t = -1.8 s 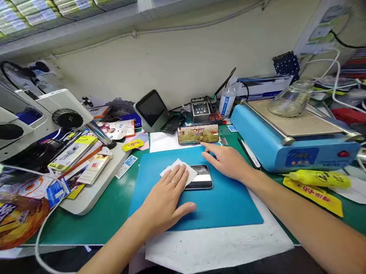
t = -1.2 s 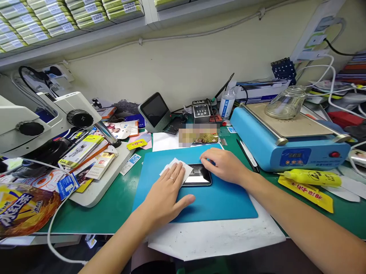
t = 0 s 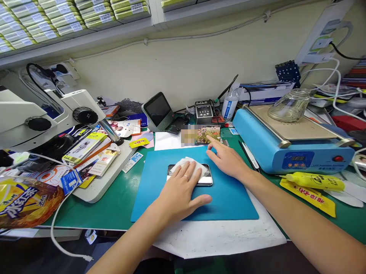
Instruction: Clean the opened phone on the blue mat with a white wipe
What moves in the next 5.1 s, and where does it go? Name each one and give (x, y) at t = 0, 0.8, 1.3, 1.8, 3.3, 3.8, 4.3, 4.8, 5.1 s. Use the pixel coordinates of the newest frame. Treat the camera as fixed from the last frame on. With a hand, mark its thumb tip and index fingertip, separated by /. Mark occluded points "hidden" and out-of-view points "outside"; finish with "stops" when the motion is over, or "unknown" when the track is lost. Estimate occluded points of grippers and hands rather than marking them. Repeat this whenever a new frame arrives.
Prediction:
white wipe: (188, 170) (192, 174) (198, 172) (197, 169) (183, 172) stops
left hand: (213, 198)/(204, 168) (217, 208)/(207, 172) (227, 208)/(211, 169) (230, 202)/(209, 166) (211, 206)/(198, 170) (207, 206)/(198, 171) stops
right hand: (208, 150)/(208, 153) (210, 149)/(208, 153) (210, 150)/(208, 147) (210, 150)/(207, 146) (195, 151)/(194, 141) (210, 146)/(211, 134) (211, 141)/(223, 125) (183, 146)/(185, 128) (191, 154)/(191, 140)

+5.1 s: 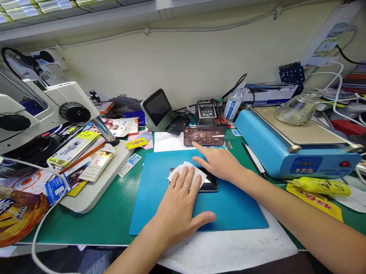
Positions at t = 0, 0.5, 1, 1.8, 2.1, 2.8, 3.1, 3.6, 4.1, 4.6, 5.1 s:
white wipe: (187, 175) (193, 180) (193, 176) (204, 181) (182, 174) (181, 177) (203, 178) (182, 176) (195, 175) (182, 178) (182, 178)
left hand: (214, 214)/(203, 175) (218, 222)/(210, 180) (222, 214)/(209, 176) (234, 226)/(220, 181) (208, 207)/(197, 172) (205, 214)/(196, 174) (236, 219)/(219, 175) (208, 213)/(198, 173) (224, 214)/(210, 173) (206, 219)/(197, 177) (208, 222)/(199, 178)
right hand: (195, 157)/(194, 141) (211, 147)/(217, 132) (214, 147)/(222, 132) (213, 156)/(208, 157) (214, 153)/(210, 155) (216, 151)/(214, 150) (217, 151)/(216, 154) (215, 155)/(214, 158) (215, 155)/(213, 159) (202, 159)/(200, 159) (189, 148)/(187, 142)

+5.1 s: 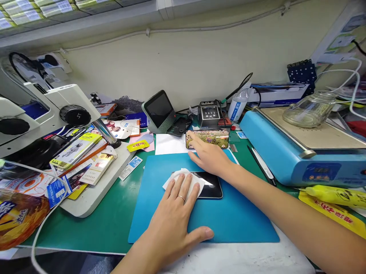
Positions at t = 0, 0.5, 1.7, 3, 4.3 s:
white wipe: (184, 183) (193, 180) (198, 182) stops
left hand: (212, 233)/(202, 183) (222, 227)/(212, 180) (223, 219)/(216, 184) stops
right hand: (191, 151)/(189, 145) (211, 160)/(208, 156) (192, 151)/(189, 145) (220, 158)/(217, 156) (218, 161)/(216, 160)

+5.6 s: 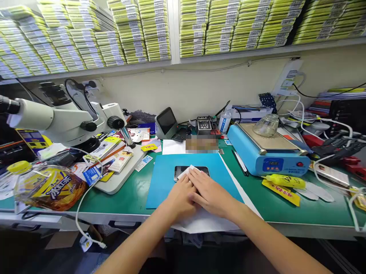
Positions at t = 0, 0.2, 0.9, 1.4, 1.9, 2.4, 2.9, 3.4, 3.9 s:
white wipe: (190, 173) (192, 169) (199, 172) (201, 171) (185, 167) (187, 172) (195, 171) (198, 171) (198, 169)
left hand: (203, 195)/(209, 177) (209, 185)/(213, 169) (213, 196)/(217, 176) (214, 191)/(218, 173) (204, 186)/(195, 166) (203, 193)/(197, 172) (214, 192)/(205, 171) (217, 192)/(209, 172) (223, 191)/(213, 171)
right hand: (186, 191)/(183, 171) (190, 178)/(191, 164) (190, 188)/(192, 168) (193, 181)/(196, 165) (196, 158)/(198, 154) (202, 156)/(204, 153) (203, 156)/(203, 153) (204, 155)/(206, 152) (200, 164)/(199, 166)

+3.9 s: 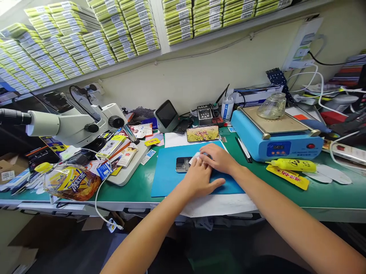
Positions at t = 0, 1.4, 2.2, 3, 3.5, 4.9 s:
white wipe: (198, 160) (181, 161) (197, 161) (186, 164) (195, 166) (196, 163)
left hand: (224, 179)/(215, 161) (198, 174)/(188, 157) (224, 178)/(209, 157) (206, 182)/(195, 162) (216, 187)/(204, 165) (216, 180)/(207, 162)
right hand: (200, 155)/(200, 156) (203, 151)/(203, 157) (204, 149)/(202, 154) (203, 150)/(202, 153) (203, 148)/(200, 148) (202, 143)/(200, 146)

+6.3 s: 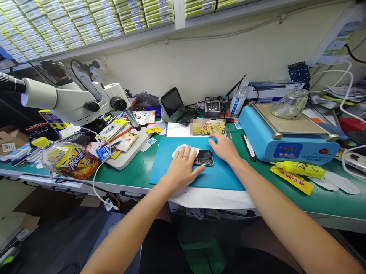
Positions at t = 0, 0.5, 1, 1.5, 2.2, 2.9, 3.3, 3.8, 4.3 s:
white wipe: (185, 153) (186, 155) (198, 158) (203, 157) (193, 160) (186, 151) (186, 155) (203, 159) (191, 153)
left hand: (205, 167)/(197, 152) (205, 174)/(198, 156) (220, 182)/(210, 160) (225, 181)/(214, 159) (212, 183)/(203, 162) (207, 166)/(198, 148) (206, 177)/(198, 156) (226, 185)/(215, 160) (215, 172)/(200, 151)
right hand: (210, 139)/(207, 138) (210, 139)/(208, 138) (211, 139)/(208, 138) (209, 140)/(206, 142) (203, 139)/(201, 136) (207, 141)/(205, 145) (203, 143)/(207, 150) (204, 137)/(202, 138) (203, 137)/(202, 137)

